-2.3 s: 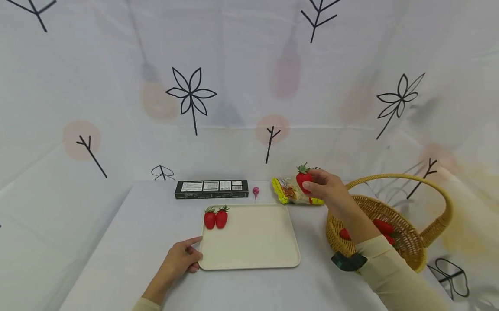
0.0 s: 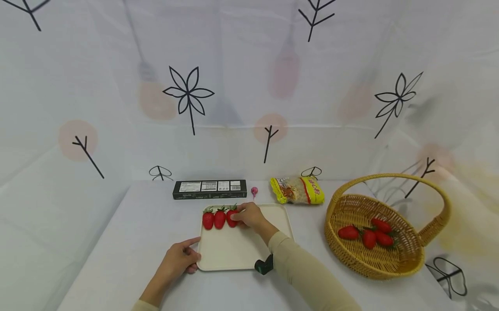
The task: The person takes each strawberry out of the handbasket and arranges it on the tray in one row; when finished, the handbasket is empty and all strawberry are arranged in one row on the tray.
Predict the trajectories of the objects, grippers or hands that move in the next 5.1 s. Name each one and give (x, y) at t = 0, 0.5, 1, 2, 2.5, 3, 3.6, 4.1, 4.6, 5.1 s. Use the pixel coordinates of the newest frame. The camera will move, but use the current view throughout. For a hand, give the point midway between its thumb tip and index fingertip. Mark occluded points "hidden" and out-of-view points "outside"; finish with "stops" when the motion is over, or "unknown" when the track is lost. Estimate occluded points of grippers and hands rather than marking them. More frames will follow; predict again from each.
right hand: (240, 215) (240, 217) (247, 213) (298, 205) (343, 205) (372, 207) (372, 197) (364, 209) (355, 219) (352, 227)

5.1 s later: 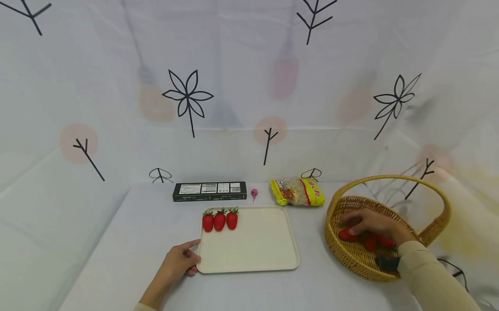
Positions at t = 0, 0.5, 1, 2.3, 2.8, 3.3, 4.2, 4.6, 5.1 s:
red strawberry: (348, 234) (348, 234) (348, 232) (363, 222) (347, 223) (329, 214) (298, 202) (290, 203) (271, 205)
right hand: (352, 228) (353, 234) (356, 232) (368, 220) (352, 221) (332, 211) (301, 198) (291, 196) (277, 198)

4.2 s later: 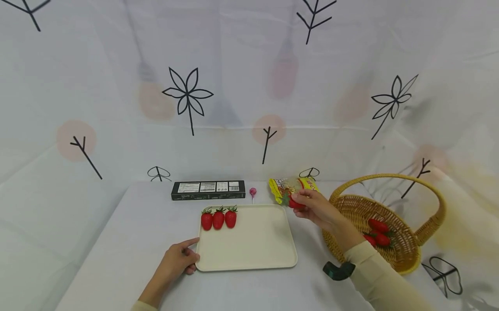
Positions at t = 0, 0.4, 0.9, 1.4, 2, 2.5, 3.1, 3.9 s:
red strawberry: (297, 200) (289, 201) (270, 203) (248, 212) (243, 218) stops
right hand: (300, 197) (290, 194) (275, 196) (256, 207) (250, 213) (250, 212) (254, 211) (285, 208)

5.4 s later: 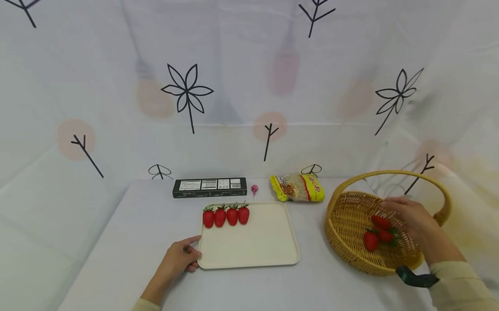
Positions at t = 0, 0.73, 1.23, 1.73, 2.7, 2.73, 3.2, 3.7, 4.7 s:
red strawberry: (381, 222) (381, 222) (375, 219) (361, 220) (358, 217) (359, 217) (370, 209) (375, 211) (338, 211)

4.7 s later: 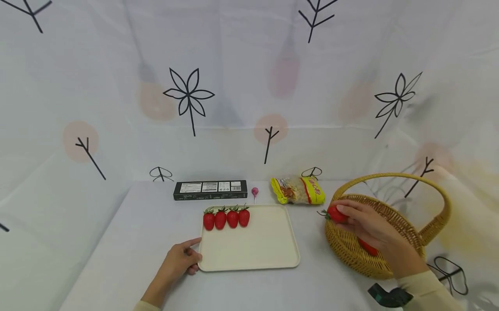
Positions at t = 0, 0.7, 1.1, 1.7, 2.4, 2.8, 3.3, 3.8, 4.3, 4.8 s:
red strawberry: (338, 213) (325, 210) (312, 209) (287, 204) (266, 205) (259, 212) (256, 215) stops
right hand: (343, 207) (327, 203) (315, 201) (293, 196) (274, 200) (266, 207) (263, 210) (264, 210) (270, 212) (287, 220)

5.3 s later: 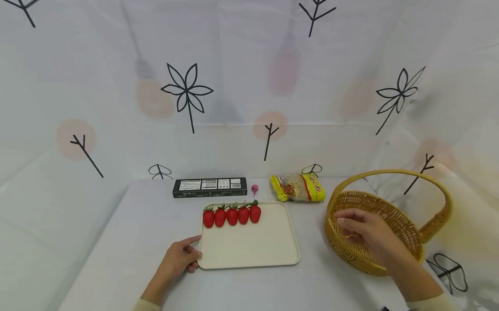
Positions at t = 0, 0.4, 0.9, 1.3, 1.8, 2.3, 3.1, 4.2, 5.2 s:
red strawberry: (368, 242) (368, 242) (368, 242) (368, 242) (368, 242) (363, 248) (357, 248) (370, 219) (339, 213)
right hand: (343, 218) (383, 201) (376, 203) (372, 219) (364, 222) (358, 234) (355, 245) (375, 209) (344, 201)

